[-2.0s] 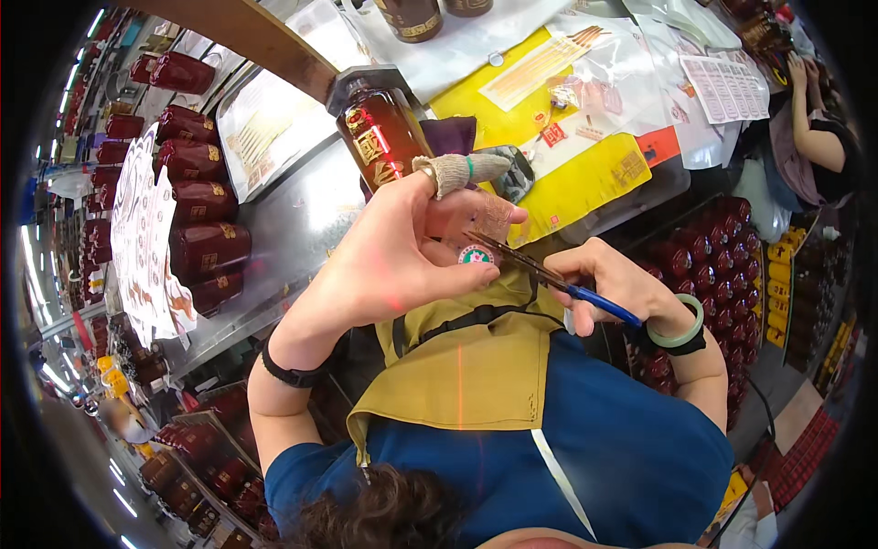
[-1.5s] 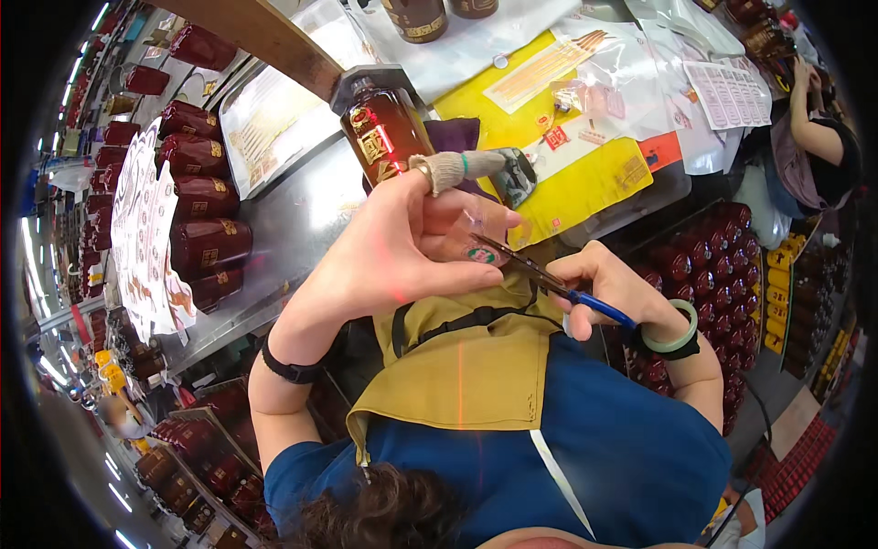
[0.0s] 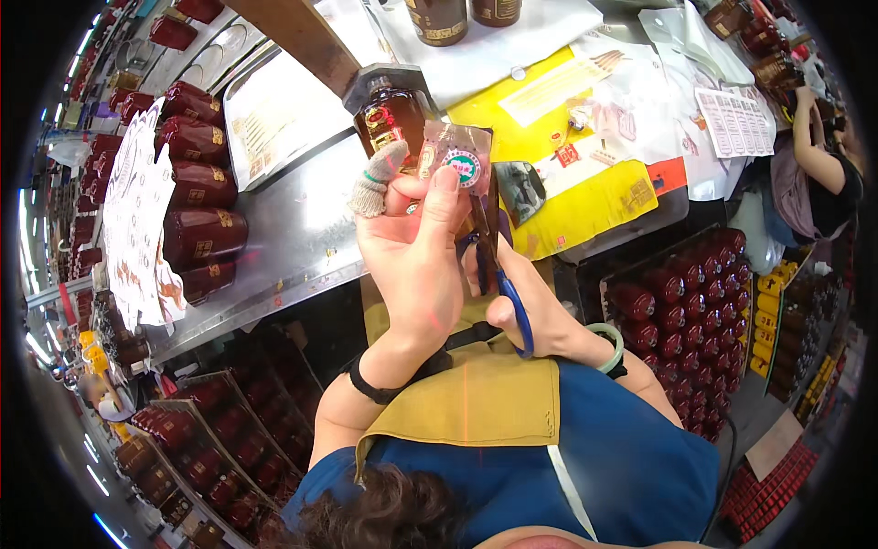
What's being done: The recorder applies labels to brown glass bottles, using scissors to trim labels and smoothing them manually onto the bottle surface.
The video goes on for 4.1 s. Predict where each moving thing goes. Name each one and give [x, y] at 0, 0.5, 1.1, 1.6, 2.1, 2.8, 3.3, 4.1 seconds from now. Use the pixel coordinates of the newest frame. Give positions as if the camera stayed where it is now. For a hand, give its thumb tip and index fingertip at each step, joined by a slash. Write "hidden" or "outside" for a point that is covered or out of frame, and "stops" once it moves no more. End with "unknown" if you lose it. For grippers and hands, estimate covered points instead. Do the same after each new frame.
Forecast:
blue-handled scissors: [497, 272] [463, 262] [409, 256] [387, 260] [367, 259] [357, 262] [360, 260] [369, 263]
round green and white label: [462, 169] [430, 175] [374, 179] [343, 191] [326, 195] [310, 193] [324, 195] [315, 208]
clear plastic film scrap: [450, 140] [415, 145] [359, 147] [332, 159] [313, 160] [302, 157] [317, 153] [321, 163]
left hand: [443, 179]/[420, 147] [409, 183]/[392, 167] [352, 187]/[326, 161] [329, 191]/[294, 144] [310, 190]/[285, 163] [302, 188]/[272, 142] [322, 193]/[281, 152] [315, 204]/[277, 128]
right hand: [494, 316]/[475, 268] [466, 303]/[427, 246] [410, 312]/[405, 272] [394, 305]/[417, 279] [364, 314]/[407, 284] [370, 320]/[395, 283] [369, 305]/[395, 279] [378, 330]/[412, 286]

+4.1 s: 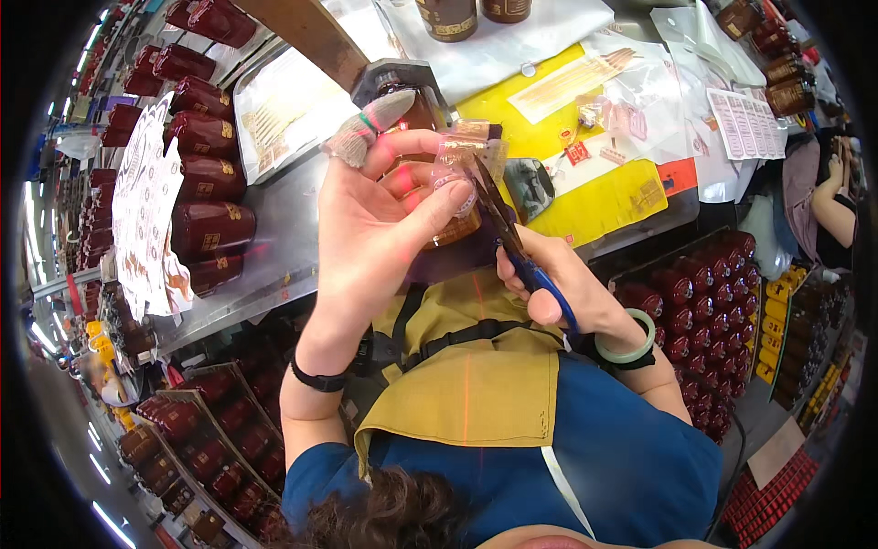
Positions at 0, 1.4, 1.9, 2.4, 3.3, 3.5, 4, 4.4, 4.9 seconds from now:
blue-handled scissors: [517, 253] [569, 251] [680, 178] [655, 152] [590, 176] stops
round green and white label: [457, 194] [457, 234] [571, 250] [589, 220] [483, 240] [482, 253] [455, 222] [461, 207] [433, 216]
brown glass bottle with gold characters: [417, 140] [417, 140] [417, 140] [417, 140] [417, 140] [417, 140] [417, 140] [442, 159] [384, 146]
clear plastic film scrap: [468, 148] [492, 193] [596, 223] [607, 181] hidden hidden hidden hidden hidden
left hand: [462, 190]/[408, 105] [485, 242]/[452, 115] [580, 261]/[560, 160] [601, 230]/[572, 138] [468, 240]/[444, 182] [467, 258]/[428, 188] [435, 256]/[361, 187] [441, 231]/[382, 172] [388, 226]/[375, 198]
right hand: [530, 317]/[519, 277] [539, 334]/[569, 280] [622, 192]/[648, 191] [615, 188]/[631, 173] [602, 200]/[614, 167] [511, 261]/[514, 231] [465, 223]/[473, 224] [468, 207]/[473, 207] [424, 236]/[431, 227]

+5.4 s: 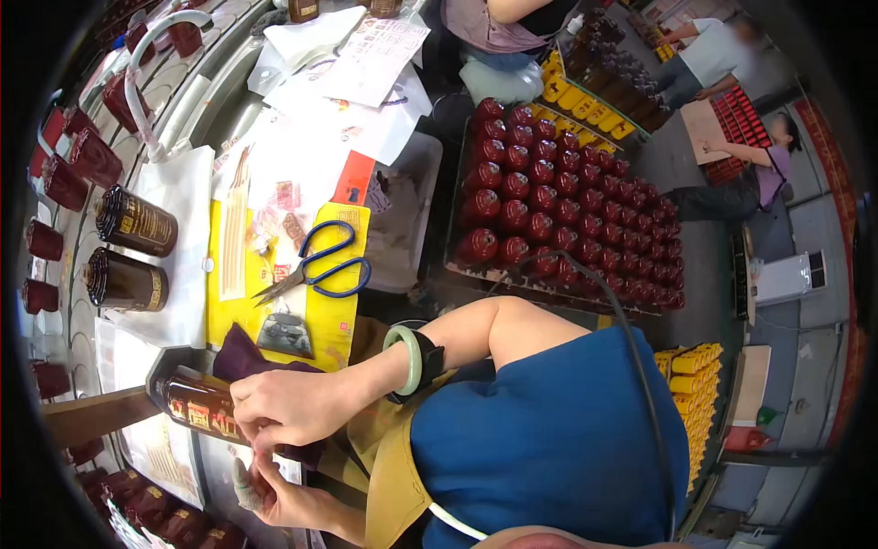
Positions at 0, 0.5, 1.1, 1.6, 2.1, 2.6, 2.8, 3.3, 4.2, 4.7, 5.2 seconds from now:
round green and white label: hidden hidden [254, 430] [254, 395] [263, 418] stops
left hand: [254, 455]/[251, 451] [258, 456]/[256, 453] [277, 422]/[221, 431] [310, 421]/[224, 429] [259, 432]/[228, 425] [262, 429]/[231, 420] [259, 429]/[239, 419] [258, 430]/[243, 417] [265, 429]/[247, 417] stops
right hand: [266, 452]/[264, 441] [267, 450]/[264, 439] [254, 425]/[258, 410] [257, 390]/[260, 382] [263, 414]/[268, 401] [262, 410]/[259, 389] stops

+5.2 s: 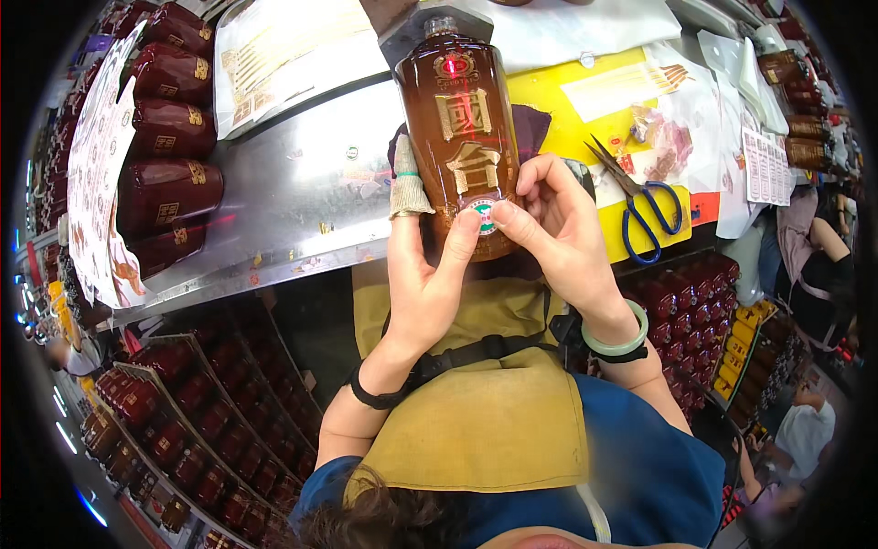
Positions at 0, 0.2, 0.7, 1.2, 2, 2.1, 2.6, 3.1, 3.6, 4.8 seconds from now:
brown glass bottle with gold characters: [460, 137] [460, 136] [459, 139] [461, 140] [459, 138] [460, 139] [460, 138] [461, 138] [460, 139] [439, 122]
left hand: [471, 216]/[451, 171] [472, 213]/[451, 170] [419, 200]/[436, 171] [468, 205]/[433, 154] [461, 206]/[438, 163] [482, 215]/[453, 166] [477, 217]/[440, 157] [478, 212]/[449, 169] [466, 208]/[417, 149] [455, 226]/[422, 166]
right hand: [492, 214]/[517, 193] [492, 211]/[519, 191] [508, 202]/[519, 191] [516, 191]/[518, 191] [491, 207]/[521, 195] [493, 207]/[519, 195] unknown

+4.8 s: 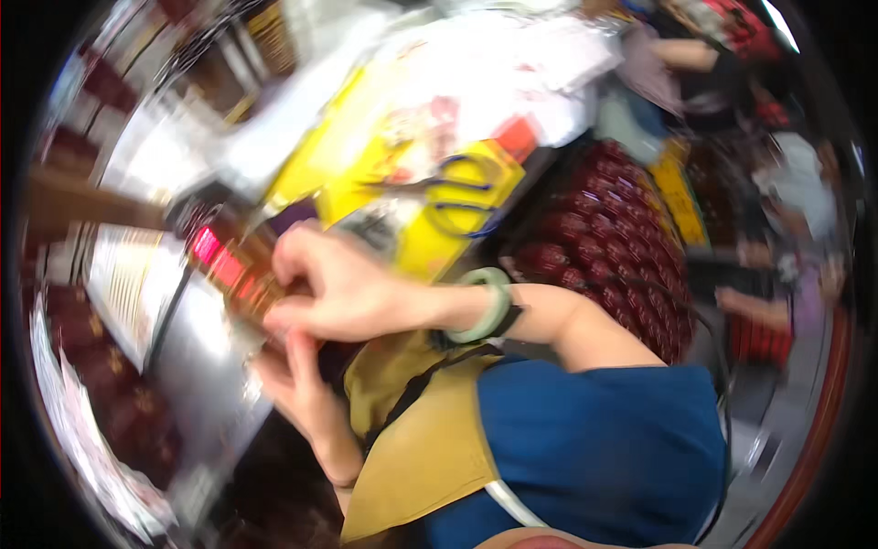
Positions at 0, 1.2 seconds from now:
right hand: [281, 316]/[294, 270] [265, 267]/[277, 266]

